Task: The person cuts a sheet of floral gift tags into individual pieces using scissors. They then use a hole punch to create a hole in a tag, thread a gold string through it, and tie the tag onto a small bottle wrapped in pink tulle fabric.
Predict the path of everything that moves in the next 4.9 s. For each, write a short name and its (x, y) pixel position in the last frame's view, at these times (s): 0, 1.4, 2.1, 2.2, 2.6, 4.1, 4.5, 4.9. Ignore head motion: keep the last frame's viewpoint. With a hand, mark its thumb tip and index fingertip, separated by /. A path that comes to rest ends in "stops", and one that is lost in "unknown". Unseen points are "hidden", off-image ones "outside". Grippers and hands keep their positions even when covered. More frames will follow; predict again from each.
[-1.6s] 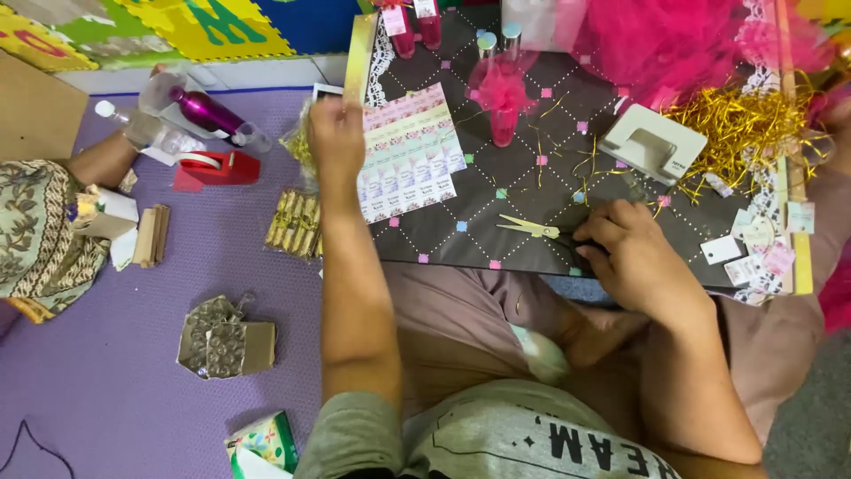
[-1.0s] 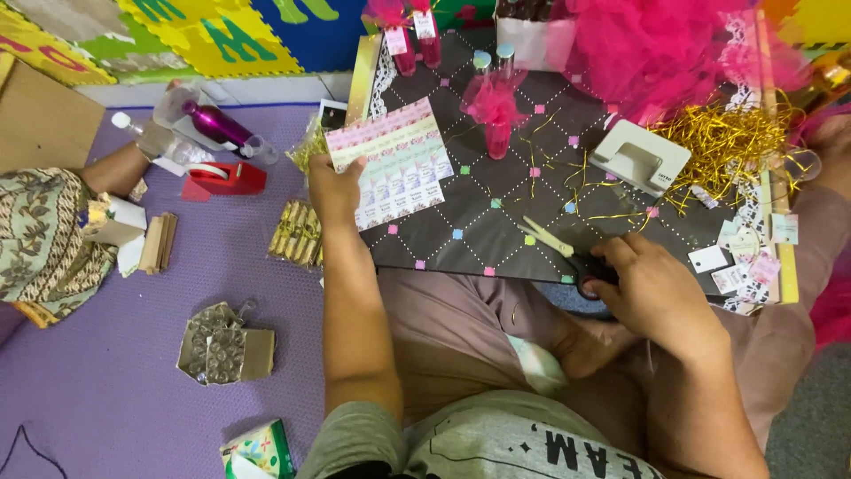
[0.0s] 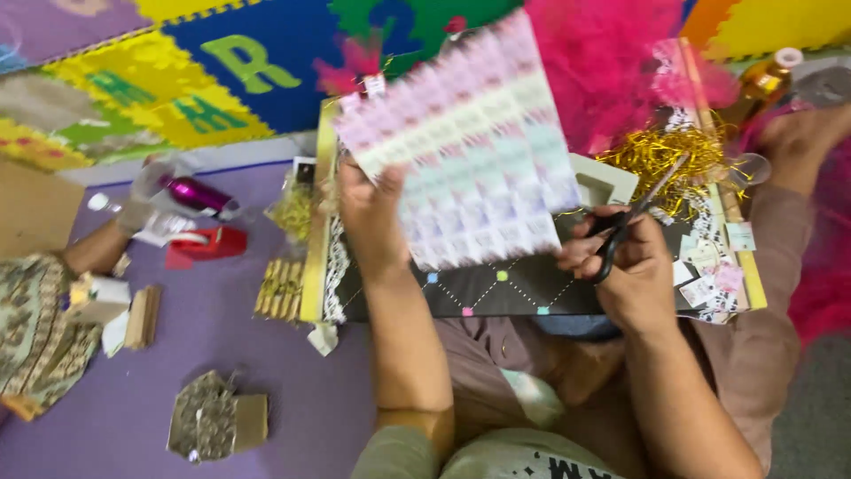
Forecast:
sheet of floral gift tags: (465, 149) (483, 124) (499, 131) (502, 130) (511, 136) stops
black-handled scissors: (630, 216) (600, 228) (588, 247) (589, 246) (589, 241) (591, 251) (595, 258) (592, 251)
left hand: (394, 161)/(363, 135) (418, 190)/(391, 171) (436, 197)/(407, 176) (439, 197)/(410, 175) (445, 195)/(419, 171) (443, 199)/(413, 176) (442, 203)/(410, 179) (439, 204)/(407, 182)
right hand: (582, 262)/(607, 211) (569, 273)/(589, 220) (564, 281)/(580, 234) (565, 280)/(584, 233) (559, 274)/(578, 219) (564, 281)/(581, 219) (569, 287)/(585, 229) (568, 282)/(584, 235)

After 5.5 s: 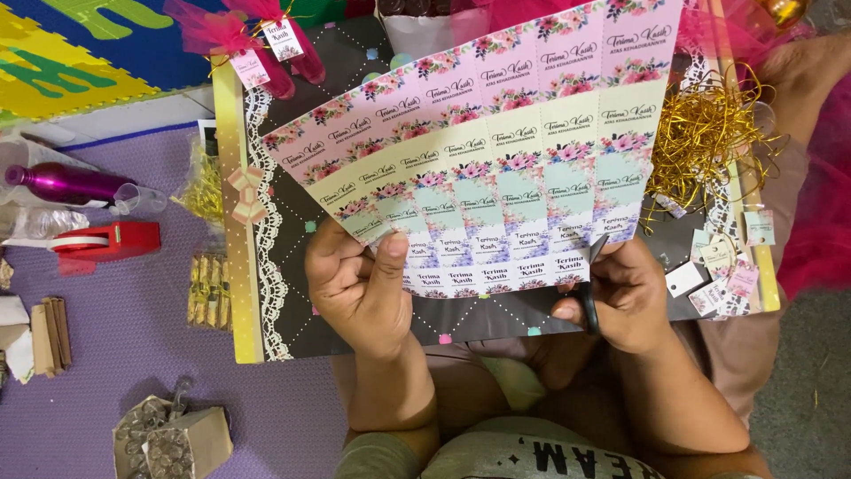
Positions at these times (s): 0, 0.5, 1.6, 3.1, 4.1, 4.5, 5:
sheet of floral gift tags: (488, 160) (486, 164) (483, 166) (484, 163) (482, 164) (474, 165) (471, 165)

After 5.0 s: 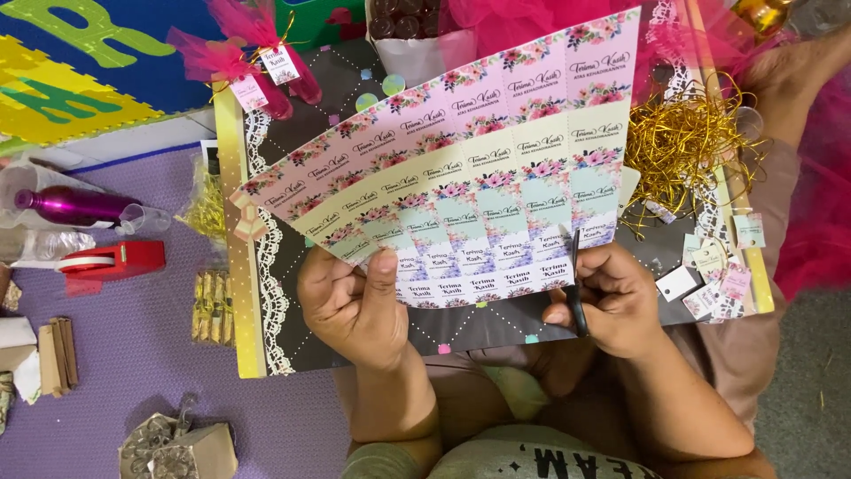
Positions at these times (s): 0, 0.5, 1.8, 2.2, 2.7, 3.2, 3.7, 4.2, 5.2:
sheet of floral gift tags: (461, 176) (462, 177) (461, 176) (457, 178) (451, 178) (480, 184) (498, 192) (500, 198) (504, 204)
black-handled scissors: (574, 269) (575, 268) (573, 265) (569, 263) (566, 262) (579, 261) (589, 263) stops
left hand: (382, 259)/(332, 240) (381, 261)/(332, 243) (383, 260)/(335, 242) (380, 259)/(331, 240) (380, 258)/(333, 239) (401, 250)/(355, 233) (408, 265)/(363, 246) (406, 270)/(365, 256) (409, 273)/(363, 263)
right hand: (553, 313)/(568, 274) (554, 312)/(570, 275) (551, 308)/(568, 276) (547, 307)/(565, 274) (546, 306)/(563, 274) (554, 313)/(571, 271) (564, 315)/(583, 271) stops

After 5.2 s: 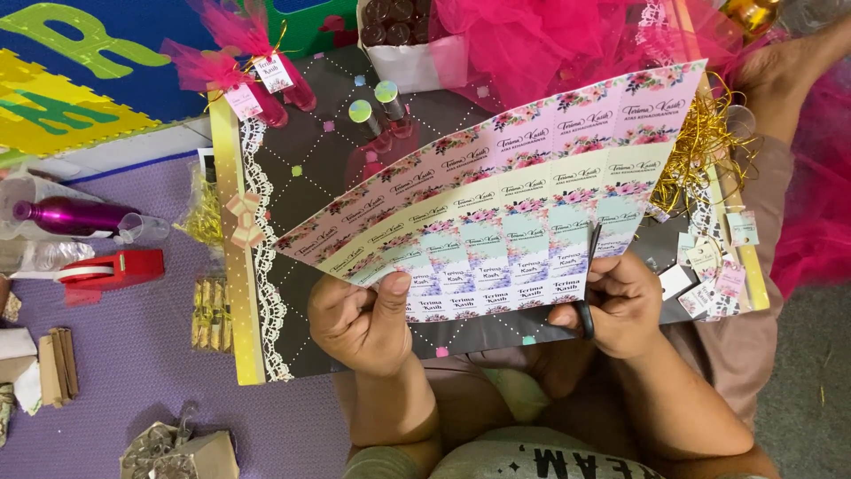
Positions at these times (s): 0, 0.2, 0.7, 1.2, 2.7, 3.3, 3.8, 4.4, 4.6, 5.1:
sheet of floral gift tags: (497, 206) (495, 207) (496, 209) (492, 210) (519, 229) (510, 224) (506, 223) (507, 227) (498, 228) (517, 248)
black-handled scissors: (589, 265) (588, 264) (587, 263) (585, 261) (597, 261) (592, 255) (590, 254) (590, 256) (579, 259) (701, 249)
left hand: (403, 277)/(357, 269) (404, 276)/(355, 268) (397, 280)/(356, 275) (399, 281)/(355, 276) (425, 277)/(393, 272) (423, 279)/(389, 269) (419, 284)/(386, 270) (421, 286)/(386, 274) (407, 286)/(373, 276) (423, 281)/(399, 258)
right hand: (561, 319)/(582, 276) (560, 318)/(582, 276) (560, 318)/(582, 275) (559, 319)/(578, 278) (572, 319)/(586, 265) (571, 311)/(589, 266) (572, 309)/(594, 269) (574, 309)/(592, 268) (564, 312)/(580, 259) (614, 313)/(619, 245)

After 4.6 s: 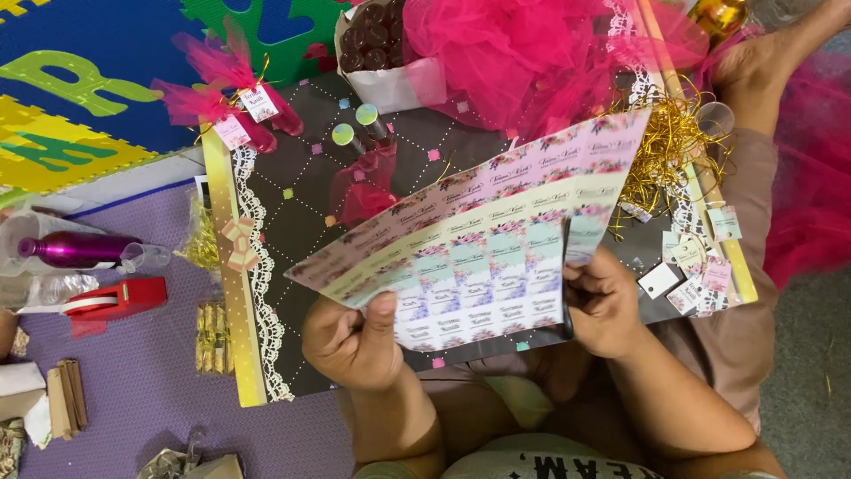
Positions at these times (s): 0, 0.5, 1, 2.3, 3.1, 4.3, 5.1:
sheet of floral gift tags: (479, 237) (498, 256) (584, 150) (451, 165) (478, 176) (485, 181) (484, 181)
black-handled scissors: (564, 262) (678, 246) (737, 211) (584, 308) (552, 319) stops
left hand: (394, 298)/(360, 291) (407, 293)/(383, 272) (425, 346)/(364, 210) (425, 289)/(338, 261) (455, 288)/(378, 248) (462, 289)/(388, 246) (463, 292)/(386, 248)
right hand: (553, 316)/(565, 262) (598, 314)/(601, 246) (647, 226)/(688, 166) (595, 358)/(576, 303) (562, 372)/(530, 312) (561, 376)/(529, 312) (562, 375)/(540, 324)

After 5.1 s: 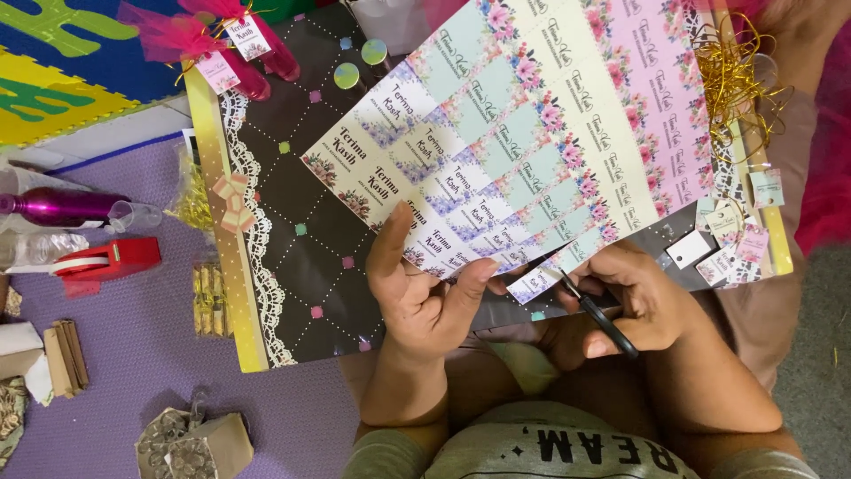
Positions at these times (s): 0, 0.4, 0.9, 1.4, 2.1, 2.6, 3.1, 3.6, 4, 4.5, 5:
black-handled scissors: (576, 289) (573, 289) (570, 288) (567, 287) (564, 285) (564, 284) (560, 283) (559, 283) (558, 282) (559, 281) (568, 285)
left hand: (487, 265)/(404, 216) (485, 261)/(402, 214) (482, 263)/(399, 214) (480, 263)/(396, 214) (481, 266)/(394, 215) (480, 264)/(392, 213) (480, 263)/(392, 212) (479, 267)/(389, 211) (478, 267)/(386, 210) (476, 267)/(387, 211) (489, 271)/(405, 212)
right hand: (589, 352)/(565, 298) (591, 355)/(560, 289) (589, 353)/(564, 295) (584, 351)/(561, 296) (582, 351)/(563, 295) (582, 345)/(563, 296) (578, 343)/(564, 297) (575, 344)/(568, 301) (572, 342)/(563, 296) (571, 343)/(564, 295) (584, 348)/(563, 289)

